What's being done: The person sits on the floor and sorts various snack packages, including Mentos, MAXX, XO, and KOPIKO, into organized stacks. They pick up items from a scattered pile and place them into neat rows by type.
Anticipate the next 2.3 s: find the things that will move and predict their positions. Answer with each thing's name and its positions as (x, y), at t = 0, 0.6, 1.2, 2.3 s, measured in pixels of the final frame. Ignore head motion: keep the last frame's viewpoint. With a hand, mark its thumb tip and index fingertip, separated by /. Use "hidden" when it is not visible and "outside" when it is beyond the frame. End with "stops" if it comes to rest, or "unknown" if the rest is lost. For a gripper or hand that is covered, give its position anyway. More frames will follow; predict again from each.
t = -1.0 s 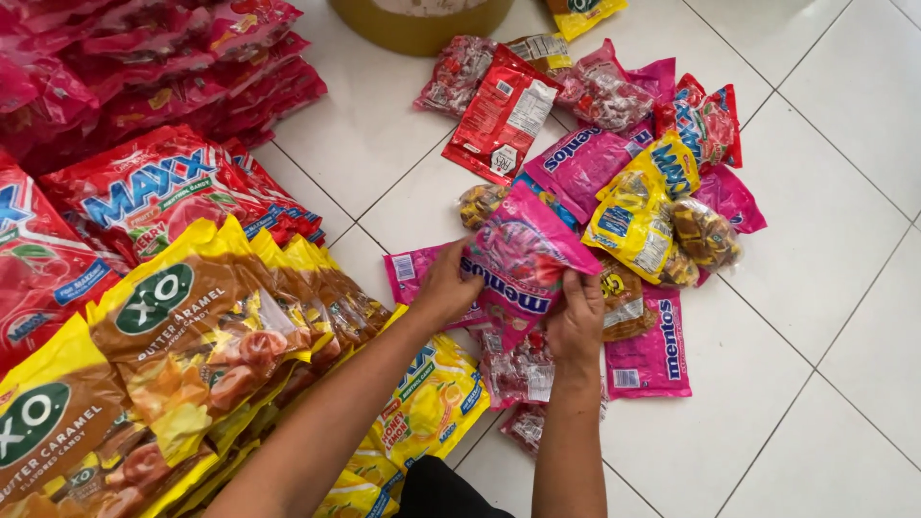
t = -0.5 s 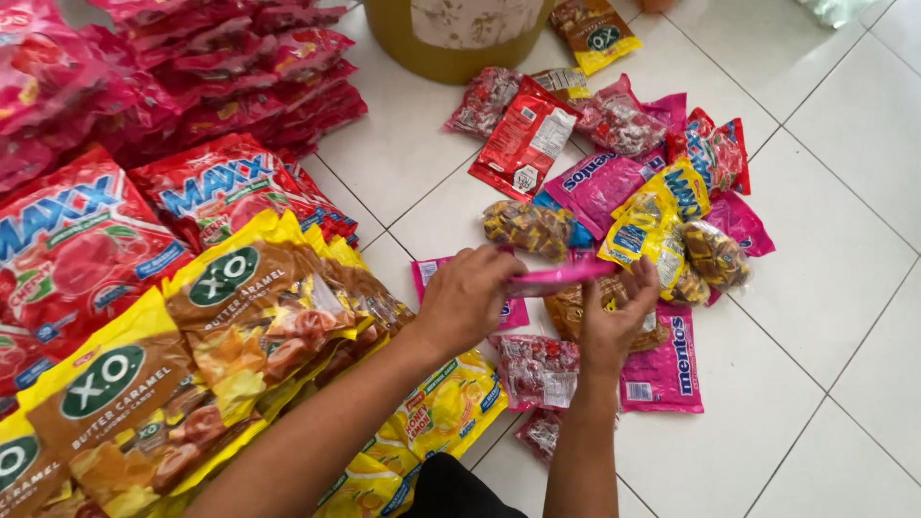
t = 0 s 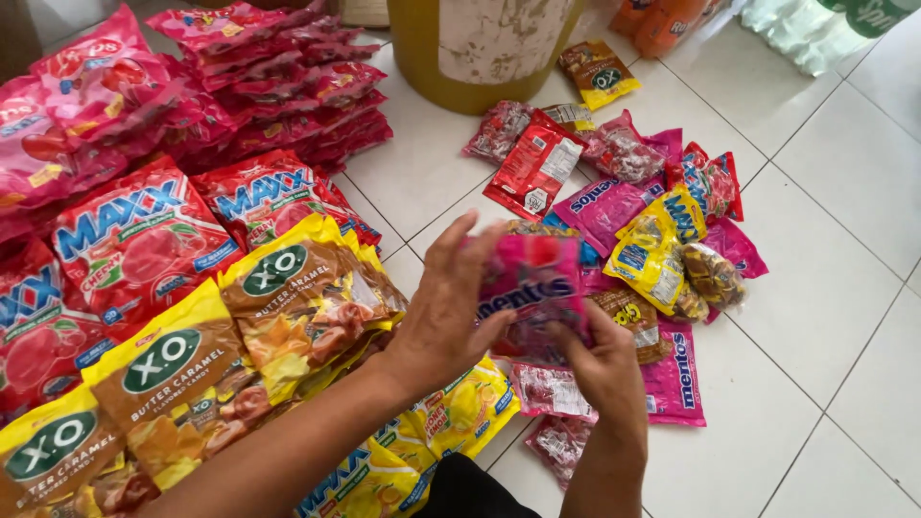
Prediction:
pink Mentos strawberry candy bag: (532, 295) (398, 331) outside outside
left hand: (511, 316)/(504, 237) (301, 447)/(292, 374) outside outside
right hand: (551, 329)/(550, 307) (440, 385)/(448, 327) outside/(9, 454) outside

